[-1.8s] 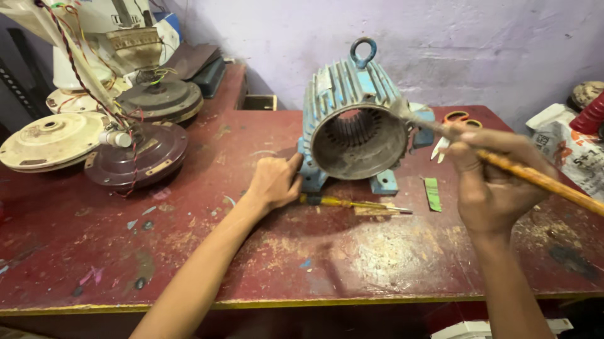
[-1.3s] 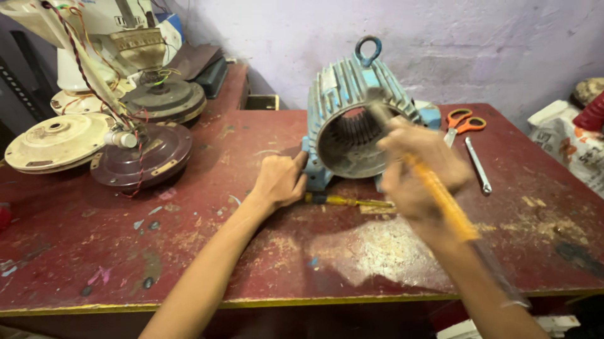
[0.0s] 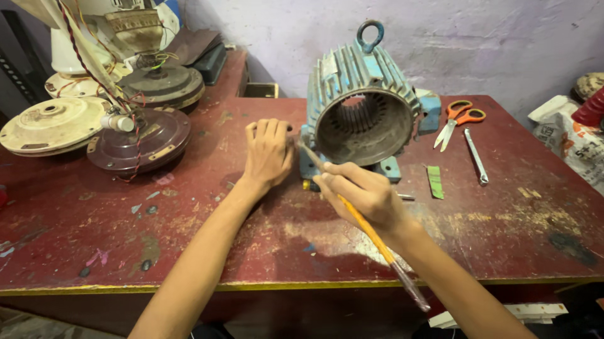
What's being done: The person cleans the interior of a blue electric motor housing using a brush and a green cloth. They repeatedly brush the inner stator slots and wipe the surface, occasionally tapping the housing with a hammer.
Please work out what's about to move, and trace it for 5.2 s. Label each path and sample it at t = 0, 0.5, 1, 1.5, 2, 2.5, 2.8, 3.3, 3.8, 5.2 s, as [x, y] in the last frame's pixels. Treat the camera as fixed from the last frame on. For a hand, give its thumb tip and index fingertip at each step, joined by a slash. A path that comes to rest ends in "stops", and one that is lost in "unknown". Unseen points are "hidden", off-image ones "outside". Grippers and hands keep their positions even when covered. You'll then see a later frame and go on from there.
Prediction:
long paintbrush with orange handle: [363, 224] [376, 188] [359, 214] [384, 185] [332, 172] [429, 232] [442, 223] [456, 231] [445, 142] [396, 160]
yellow and black screwdriver: [313, 186] [316, 200] [348, 191] stops
left hand: [292, 144]/[289, 130] [294, 144]/[289, 134] [294, 145]/[290, 136] [284, 134]/[279, 129] [244, 97]/[246, 101] [304, 146]/[301, 135] [303, 151]/[298, 144] [305, 158]/[300, 152] [305, 162]/[301, 148] [302, 157]/[298, 148]
right hand: [324, 187]/[328, 181] [323, 187]/[329, 186] [329, 191]/[334, 189] [327, 187]/[329, 179] [307, 183]/[306, 179] [399, 183]/[404, 173] [394, 194]/[402, 191] [401, 191]/[405, 183] [375, 154]/[375, 144] [354, 133]/[356, 133]

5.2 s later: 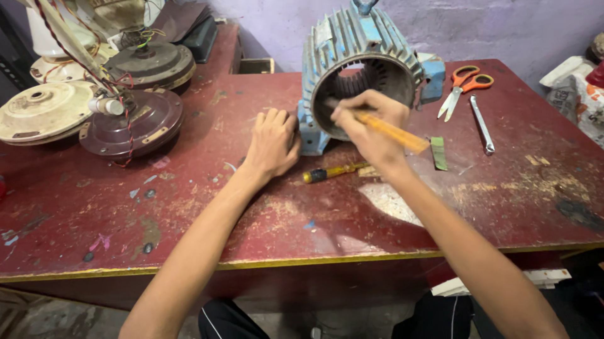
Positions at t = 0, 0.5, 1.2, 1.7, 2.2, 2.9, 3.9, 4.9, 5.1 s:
long paintbrush with orange handle: [394, 133] [406, 155] [381, 171] [333, 167] [445, 112] [412, 149] [425, 111] [386, 166] [435, 135]
right hand: [350, 107]/[351, 107] [360, 114]/[365, 110] [379, 112]/[382, 122] [345, 151]/[348, 144] [379, 107]/[384, 100] [378, 121]/[364, 141] [373, 91]/[387, 118] [353, 138]/[361, 156] [373, 114]/[378, 128]

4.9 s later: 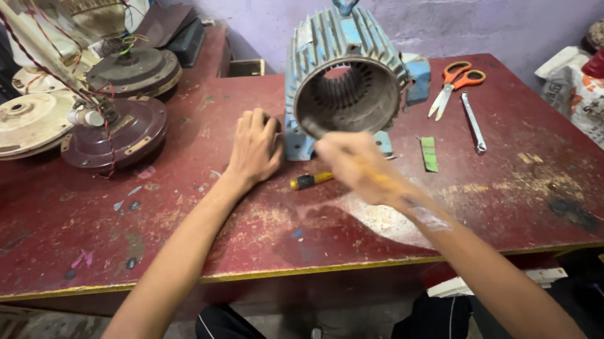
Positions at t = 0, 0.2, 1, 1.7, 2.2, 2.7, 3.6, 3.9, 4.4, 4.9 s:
long paintbrush with orange handle: [373, 175] [419, 145] [438, 199] [494, 110] [501, 102] [490, 129] [447, 189] [447, 174] [345, 209] [338, 189]
left hand: [281, 140]/[275, 129] [280, 136]/[273, 126] [278, 136]/[272, 128] [278, 137]/[273, 129] [278, 138]/[272, 129] [279, 137]/[275, 128] [271, 138]/[273, 94] [275, 140]/[274, 95] [277, 138]/[277, 97] [279, 139]/[272, 110]
right hand: [337, 147]/[347, 165] [353, 124]/[361, 137] [405, 161]/[418, 185] [451, 105]/[458, 126] [448, 99]/[458, 122] [437, 127]/[458, 150] [398, 153]/[407, 175] [413, 120]/[410, 147] [303, 158]/[325, 170] [295, 152]/[312, 161]

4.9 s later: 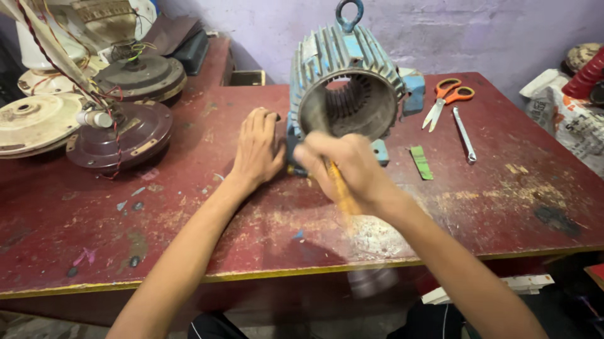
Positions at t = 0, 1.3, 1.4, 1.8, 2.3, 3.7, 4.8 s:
long paintbrush with orange handle: [341, 188] [381, 191] [408, 191] [425, 185] [376, 177] [395, 187] [395, 187]
small green cloth strip: [421, 163] [421, 163] hidden hidden hidden [408, 143] [324, 134]
left hand: [281, 142]/[275, 114] [283, 143]/[277, 131] [282, 143]/[277, 130] [281, 142]/[275, 130] [282, 143]/[277, 130] [283, 148]/[277, 137] [295, 148]/[289, 144]
right hand: [301, 152]/[316, 161] [366, 164]/[387, 174] [373, 151]/[385, 171] [380, 169]/[393, 182] [385, 169]/[398, 160] [401, 158]/[412, 152] [326, 122]/[333, 115]

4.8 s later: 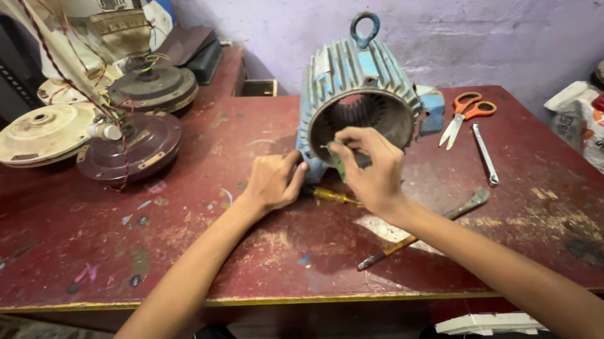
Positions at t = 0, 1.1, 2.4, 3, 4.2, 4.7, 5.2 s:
small green cloth strip: [338, 162] [333, 159] hidden hidden [374, 155] [343, 165] hidden
left hand: [306, 167]/[299, 161] [305, 169]/[295, 165] [309, 155]/[295, 144] [307, 148]/[291, 145] [309, 150]/[293, 149] stops
right hand: [340, 144]/[347, 137] [336, 169]/[331, 156] [340, 177]/[332, 162] [337, 176]/[337, 164] [405, 170]/[386, 159] [355, 176]/[342, 157] [353, 169]/[342, 151]

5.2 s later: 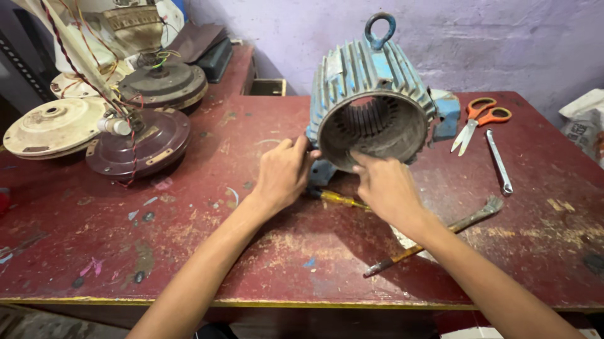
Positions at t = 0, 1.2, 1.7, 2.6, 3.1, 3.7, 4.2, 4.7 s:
left hand: [318, 152]/[306, 148] [300, 140]/[289, 151] [311, 154]/[300, 157] [313, 158]/[304, 160] [312, 164]/[305, 162] [316, 165]/[309, 164] [307, 167]/[305, 163] [309, 168]/[309, 161]
right hand: [366, 171]/[355, 153] [360, 170]/[353, 155] [340, 161]/[334, 145] [332, 154]/[326, 144] [332, 144]/[322, 132] [331, 127]/[326, 142] [333, 125]/[331, 137] [329, 135]/[322, 137]

